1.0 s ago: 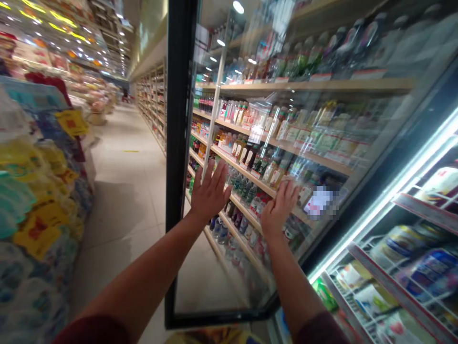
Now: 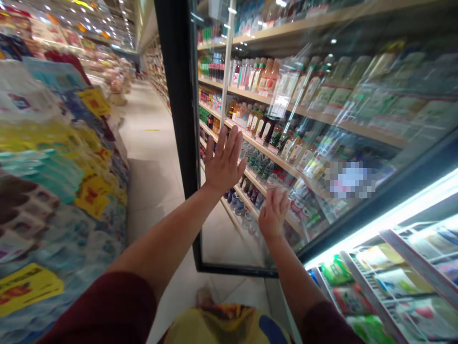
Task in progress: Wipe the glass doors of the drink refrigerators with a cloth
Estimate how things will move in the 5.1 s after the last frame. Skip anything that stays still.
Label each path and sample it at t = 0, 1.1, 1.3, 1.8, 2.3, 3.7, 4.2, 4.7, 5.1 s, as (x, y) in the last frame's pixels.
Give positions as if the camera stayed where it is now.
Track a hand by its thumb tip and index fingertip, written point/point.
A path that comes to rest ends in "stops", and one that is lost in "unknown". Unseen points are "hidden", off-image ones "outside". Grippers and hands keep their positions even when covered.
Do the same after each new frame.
small whitish cloth: (276, 194) (275, 201) (351, 194) (335, 197) (325, 190) (276, 191) (272, 211) (269, 226) (285, 225)
black-framed glass refrigerator door: (276, 115) (288, 113) (287, 113) (284, 116) (277, 110) (276, 116) (259, 143) (255, 184) (263, 200)
left hand: (245, 160)/(241, 133) (245, 154)/(231, 128) (244, 154)/(232, 127) (241, 153)/(230, 126) (245, 149)/(239, 125) (238, 156)/(237, 135) (225, 196)/(226, 184) (230, 197)/(228, 185) (228, 216)/(228, 201)
right hand: (269, 206)/(269, 190) (276, 208)/(266, 197) (329, 203)/(345, 189) (316, 206)/(323, 192) (304, 199)/(316, 185) (271, 199)/(266, 188) unknown

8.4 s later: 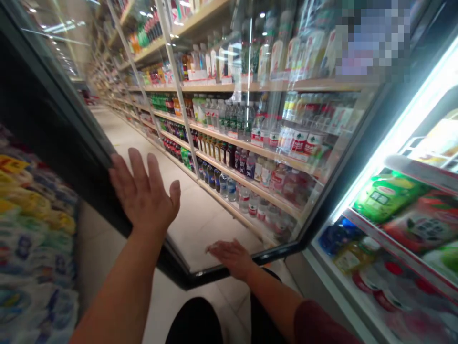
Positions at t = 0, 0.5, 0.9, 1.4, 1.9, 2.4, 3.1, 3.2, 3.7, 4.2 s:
small whitish cloth: (218, 250) (279, 218) (256, 213) (284, 188) (196, 224) (239, 180) (206, 197) (217, 184) (202, 199) (180, 205)
black-framed glass refrigerator door: (225, 96) (213, 100) (217, 106) (211, 110) (211, 111) (214, 101) (229, 49) (230, 42) (232, 51) (227, 68)
left hand: (179, 185)/(150, 157) (178, 185)/(158, 163) (180, 188)/(160, 165) (180, 185)/(161, 163) (181, 185)/(163, 163) (181, 186)/(163, 163) (179, 191)/(160, 168) (179, 191)/(157, 170) (205, 216)/(191, 192) (195, 227)/(198, 208)
right hand: (225, 258)/(211, 255) (270, 224)/(273, 209) (244, 229)/(245, 212) (268, 208)/(265, 193) (200, 243)/(184, 237) (231, 202)/(224, 185) (218, 210)/(200, 196) (221, 206)/(206, 188) (215, 209)/(207, 184) (242, 201)/(244, 184)

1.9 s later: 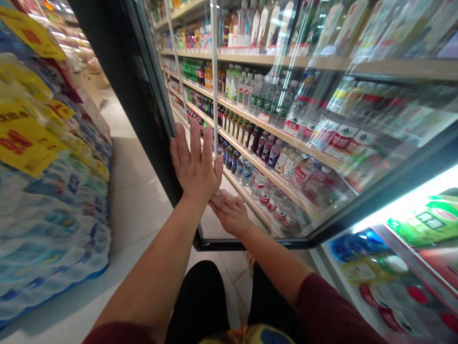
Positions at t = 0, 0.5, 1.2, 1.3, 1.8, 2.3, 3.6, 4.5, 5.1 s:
small whitish cloth: (218, 199) (276, 165) (242, 175) (257, 164) (244, 176) (220, 176) (188, 138) (219, 103) (228, 97)
black-framed glass refrigerator door: (265, 81) (279, 67) outside outside outside (307, 23) (298, 32) (317, 24) (332, 5)
left hand: (222, 157)/(207, 130) (221, 158)/(208, 130) (219, 163)/(208, 134) (219, 163)/(208, 135) (241, 193)/(236, 166) (228, 201)/(241, 184) (220, 171)/(207, 143) (252, 151)/(244, 113) (260, 145)/(261, 100)
right hand: (219, 216)/(207, 208) (262, 186)/(261, 166) (249, 190)/(238, 172) (254, 187)/(248, 165) (251, 188)/(255, 161) (273, 187)/(281, 170) (273, 187)/(282, 171) (304, 178)/(321, 161) (302, 176)/(320, 158)

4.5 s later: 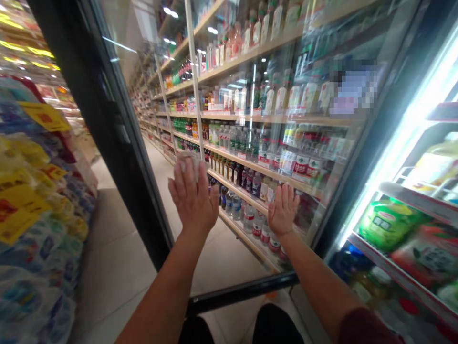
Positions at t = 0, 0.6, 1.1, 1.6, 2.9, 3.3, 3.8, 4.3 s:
small whitish cloth: (189, 163) (194, 159) (213, 127) (238, 127) (184, 216) (178, 199) (169, 153) (185, 144)
black-framed glass refrigerator door: (243, 115) (247, 108) (249, 104) (248, 103) (251, 108) (255, 113) (252, 111) (257, 108)
left hand: (218, 190)/(205, 167) (224, 184)/(215, 158) (226, 156)/(225, 130) (243, 154)/(246, 131) (206, 234)/(203, 219) (194, 219)/(190, 201) (193, 181)/(188, 160) (211, 173)/(201, 145)
right hand: (271, 203)/(278, 188) (269, 202)/(276, 186) (269, 200)/(274, 185) (267, 200)/(272, 185) (268, 201)/(273, 185) (268, 201)/(275, 186) (269, 202)/(276, 187) (280, 191)/(283, 174)

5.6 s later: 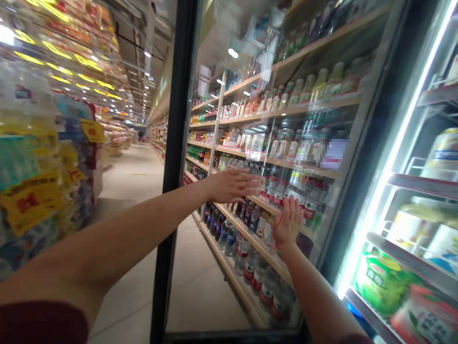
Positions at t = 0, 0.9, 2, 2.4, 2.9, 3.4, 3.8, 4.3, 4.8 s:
small whitish cloth: (254, 183) (264, 178) (231, 197) (232, 231) (247, 225) (231, 206) (233, 210) (231, 216) (235, 217)
black-framed glass refrigerator door: (265, 148) (268, 150) (270, 156) (262, 158) (261, 161) (264, 164) (256, 166) (246, 169) (259, 167)
left hand: (243, 199)/(259, 194) (250, 189)/(264, 180) (222, 214)/(238, 206) (223, 248)/(238, 239) (236, 241)/(251, 234) (227, 227)/(239, 214) (229, 233)/(240, 219) (227, 243)/(238, 226) (228, 246)/(229, 215)
right hand: (281, 214)/(287, 198) (279, 212)/(285, 197) (279, 213)/(285, 197) (280, 214)/(287, 198) (282, 214)/(289, 199) (282, 214)/(288, 199) (283, 214)/(289, 198) (283, 219)/(290, 203) (239, 233)/(237, 213)

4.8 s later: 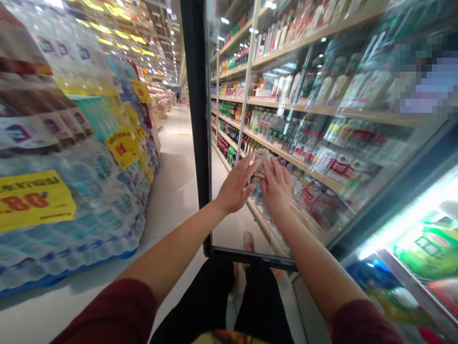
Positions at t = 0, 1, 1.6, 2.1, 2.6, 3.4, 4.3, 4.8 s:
small whitish cloth: (263, 162) (340, 164) (335, 147) (348, 152) (347, 131) (317, 155) (373, 172) (355, 169)
black-framed glass refrigerator door: (297, 105) (308, 96) (299, 98) (294, 103) (297, 99) (298, 97) (299, 96) (290, 99)
left hand: (255, 186)/(256, 159) (241, 174)/(244, 160) (242, 170)/(244, 156) (241, 174)/(243, 159) (241, 177)/(242, 162) (237, 164)/(235, 146) stops
right hand: (266, 178)/(265, 161) (323, 180)/(338, 161) (316, 168)/(331, 150) (327, 167)/(347, 150) (324, 155)/(342, 134) (307, 174)/(310, 156) (346, 188)/(368, 174) (332, 184)/(351, 168)

